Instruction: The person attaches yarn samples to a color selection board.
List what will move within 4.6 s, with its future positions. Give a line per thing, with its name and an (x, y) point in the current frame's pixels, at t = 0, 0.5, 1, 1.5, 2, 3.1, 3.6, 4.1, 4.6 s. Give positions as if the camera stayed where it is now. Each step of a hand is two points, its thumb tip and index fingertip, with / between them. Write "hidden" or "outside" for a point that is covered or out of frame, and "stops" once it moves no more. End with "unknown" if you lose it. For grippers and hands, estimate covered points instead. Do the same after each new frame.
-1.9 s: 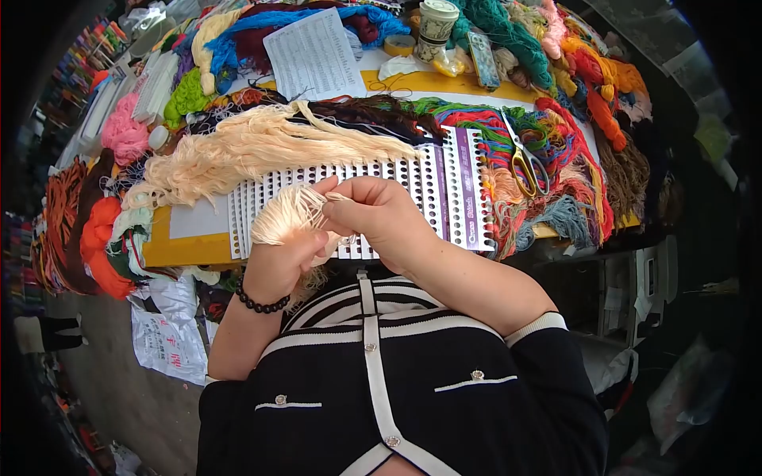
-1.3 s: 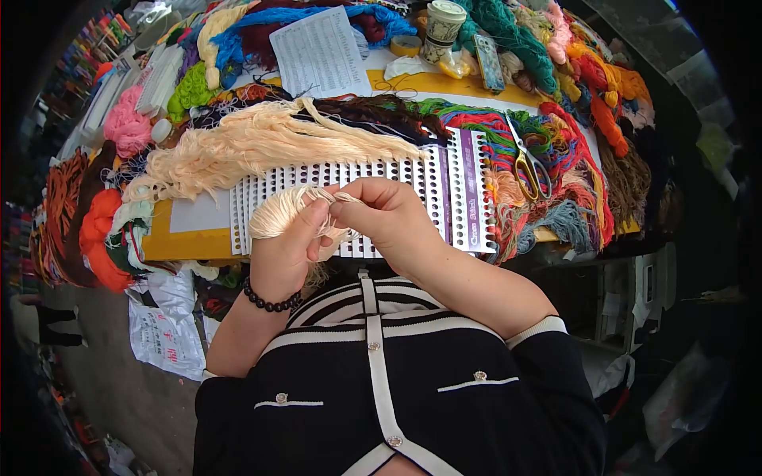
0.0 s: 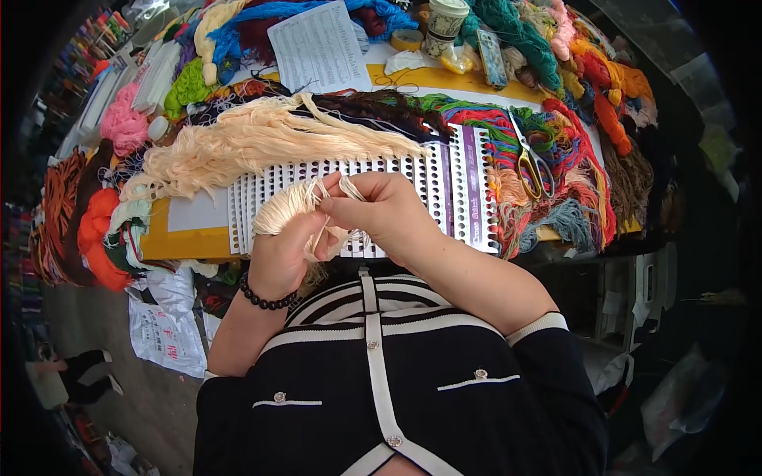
cream yarn skein: (286, 209) (279, 209) (290, 209) (279, 206) (287, 209) (217, 233) (172, 273) (160, 302) (305, 211)
thin bunch of cream strands: hidden (346, 174) (356, 179) (353, 171) (351, 182) (406, 147) (469, 179) (530, 189) (447, 180)
left hand: (316, 214)/(333, 183) (306, 206)/(321, 174) (325, 208)/(337, 181) (301, 205)/(317, 174) (324, 220)/(334, 179) (124, 209)/(132, 177) (101, 261)/(105, 253) (104, 278)/(105, 273) (330, 205)/(358, 201)
right hand: (330, 210)/(327, 213) (357, 173)/(357, 187) (336, 195)/(332, 197) (369, 164)/(356, 170) (332, 202)/(332, 205) (469, 138)/(454, 135) (606, 155)/(603, 157) (626, 154)/(625, 154) (382, 232)/(376, 224)

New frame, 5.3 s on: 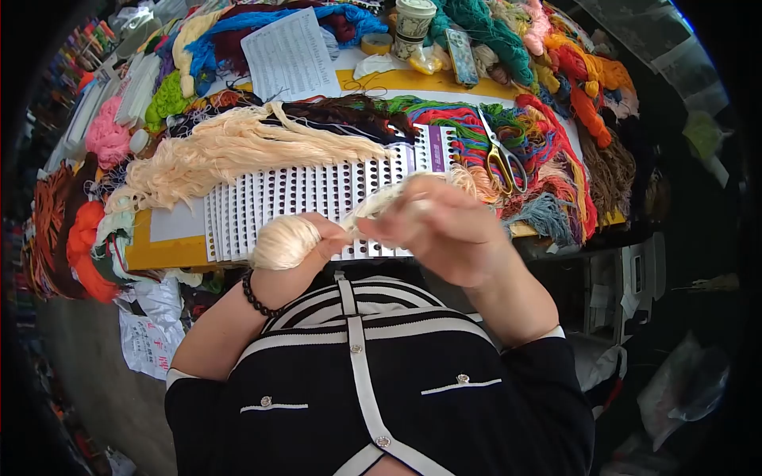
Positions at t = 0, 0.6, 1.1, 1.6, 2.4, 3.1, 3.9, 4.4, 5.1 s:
cream yarn skein: (283, 242) (348, 199) (349, 158) (343, 159) (349, 154) (245, 204) (128, 285) (222, 347) (188, 251)
thin bunch of cream strands: (387, 200) (519, 194) (524, 194) (519, 195) (431, 166) (344, 140) hidden hidden hidden
left hand: (336, 242)/(341, 237) (408, 134)/(412, 141) (422, 152)/(417, 145) (397, 159)/(392, 146) (407, 144)/(416, 143) (256, 94)/(265, 83) unknown
right hand: (426, 202)/(410, 205) (430, 154)/(429, 159) (432, 150)/(429, 163) (430, 154)/(427, 159) (433, 155)/(426, 154) (434, 155)/(424, 156) (369, 185)/(373, 141) (195, 352)/(171, 342) (155, 307)/(149, 295)

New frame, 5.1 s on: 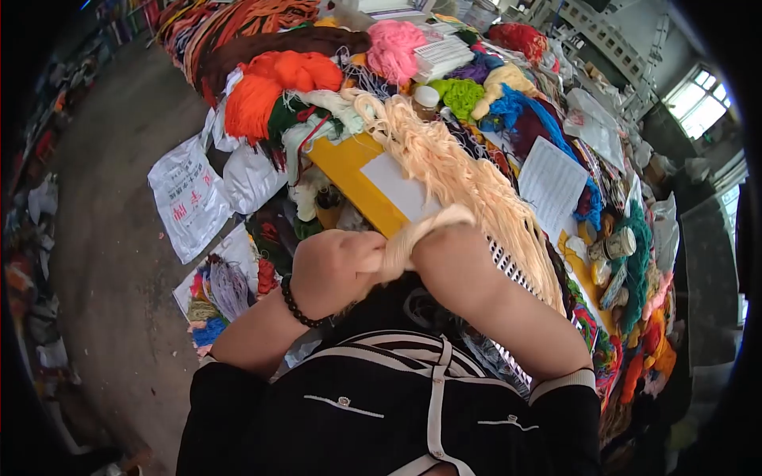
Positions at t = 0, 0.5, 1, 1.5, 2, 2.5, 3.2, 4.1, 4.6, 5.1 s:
cream yarn skein: (417, 236) (372, 285) (368, 297) (241, 289) (245, 316) (245, 316) (245, 316) hidden hidden hidden
red yarn skein: (611, 372) (611, 372) (611, 372) (611, 372) (611, 372) (611, 372) (611, 372) (611, 372) (611, 372) (597, 407)
large pile of cream yarn samples: (458, 178) (458, 178) (458, 178) (458, 178) (458, 178) (458, 178) (458, 207) (453, 211) (472, 200) (468, 191)
left hand: (377, 264)/(380, 245) (341, 270)/(342, 257) (351, 314)/(346, 286) (226, 283)/(213, 272) (280, 340)/(266, 322) (386, 233)/(394, 222) (474, 165)/(476, 157) (524, 203)/(524, 197) (484, 206)/(493, 194) (406, 192)/(409, 181)
right hand: (410, 265)/(406, 245) (378, 292)/(367, 288) (372, 296)/(367, 284) (391, 290)/(383, 287) (401, 291)/(392, 288) (497, 268)/(495, 259) (512, 260)/(516, 243) (513, 260)/(517, 243) (516, 262)/(519, 249) (621, 367)/(626, 363)

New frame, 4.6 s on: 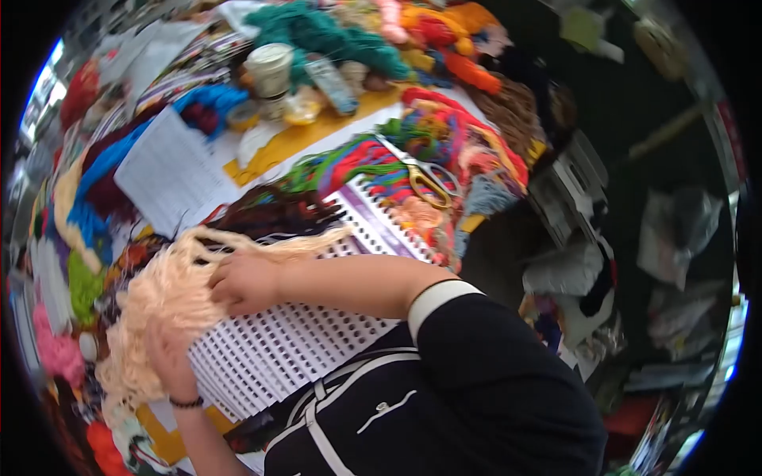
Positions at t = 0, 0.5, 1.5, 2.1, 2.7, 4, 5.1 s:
red yarn skein: (464, 119) (489, 137) (523, 109) (430, 133) (460, 186) (248, 411) (247, 402)
red yarn skein: hidden (437, 100) (547, 65) (422, 149) (417, 230) stops
left hand: (172, 340)/(158, 322) (177, 439)/(166, 428) (168, 428)/(160, 419) (183, 411)/(178, 400) (215, 417)/(212, 406) outside/(256, 475) outside/(252, 470)
right hand: (232, 313)/(218, 301) (450, 104)/(447, 93) (546, 75)/(550, 78) (452, 185)/(457, 153) (466, 164)/(466, 158) (277, 445)/(267, 445) (294, 444)/(288, 452)

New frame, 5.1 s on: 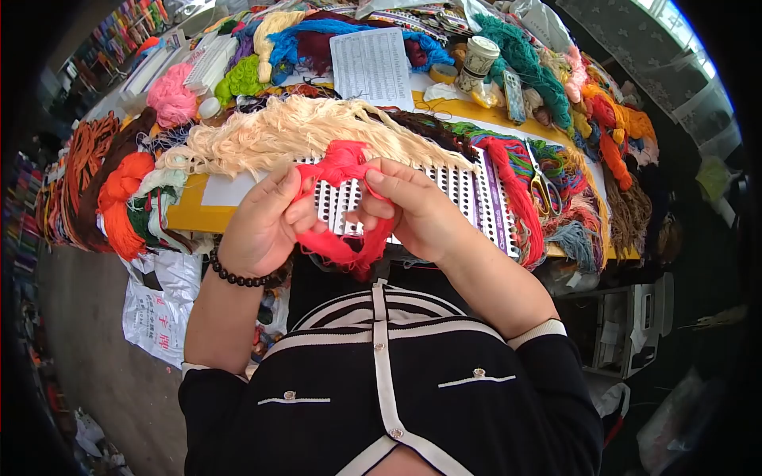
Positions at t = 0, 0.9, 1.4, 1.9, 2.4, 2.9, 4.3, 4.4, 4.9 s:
red yarn skein: (342, 173) (318, 259) (167, 237) (188, 222) (270, 222) (190, 215) (222, 222) (223, 222) (219, 243)
large pile of cream yarn samples: (304, 131) (304, 131) (304, 131) (304, 131) (286, 133) (280, 145) (280, 136) stops
left hand: (291, 175)/(311, 177) (281, 220)/(330, 220) (42, 175)/(57, 145) (182, 194)/(198, 187) (293, 220)/(294, 199) (185, 203)/(204, 195) (238, 222)/(245, 198) (238, 223)/(245, 199) (191, 245)/(191, 223)
right hand: (372, 179)/(355, 188) (346, 280)/(338, 271) (425, 180)/(425, 174) (291, 197)/(286, 190) (281, 153)/(272, 143) (280, 156)/(275, 145) (239, 211)/(236, 219) (239, 212)/(237, 219) (287, 114)/(275, 126)

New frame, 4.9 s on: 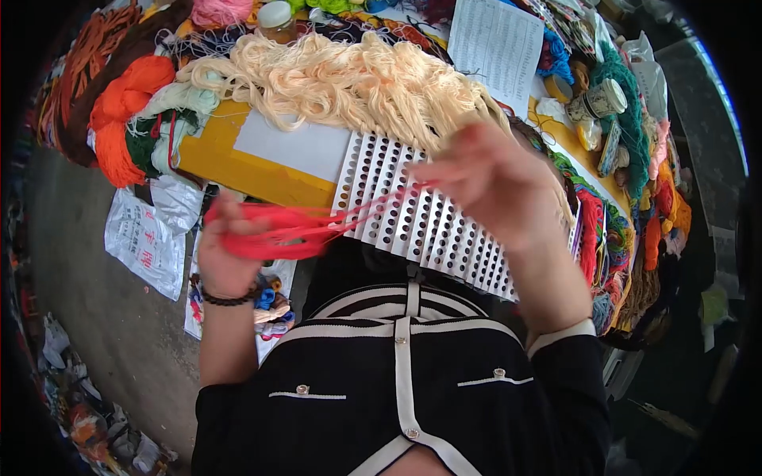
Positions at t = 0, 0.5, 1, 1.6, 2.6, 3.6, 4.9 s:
red yarn skein: (268, 232) (216, 220) (298, 134) (302, 132) (206, 156) (285, 190) (262, 230)
thin red yarn strand: (387, 200) (544, 179) (500, 167) (493, 165) (281, 120) (258, 118) (258, 118)
thin red yarn strand: hidden hidden hidden hidden hidden (317, 171) (470, 178)
left hand: (224, 226)/(227, 194) (217, 205)/(226, 190) (352, 139)/(348, 129) (351, 135)/(349, 127) (191, 115)/(204, 106) (311, 184)/(323, 159) (179, 219)/(181, 211)
right hand: (493, 134)/(468, 144) (586, 104)/(580, 95) (368, 134)/(369, 150) (365, 129)/(373, 137) (367, 137)/(367, 135) (338, 181)/(323, 184) (630, 109)/(622, 110)

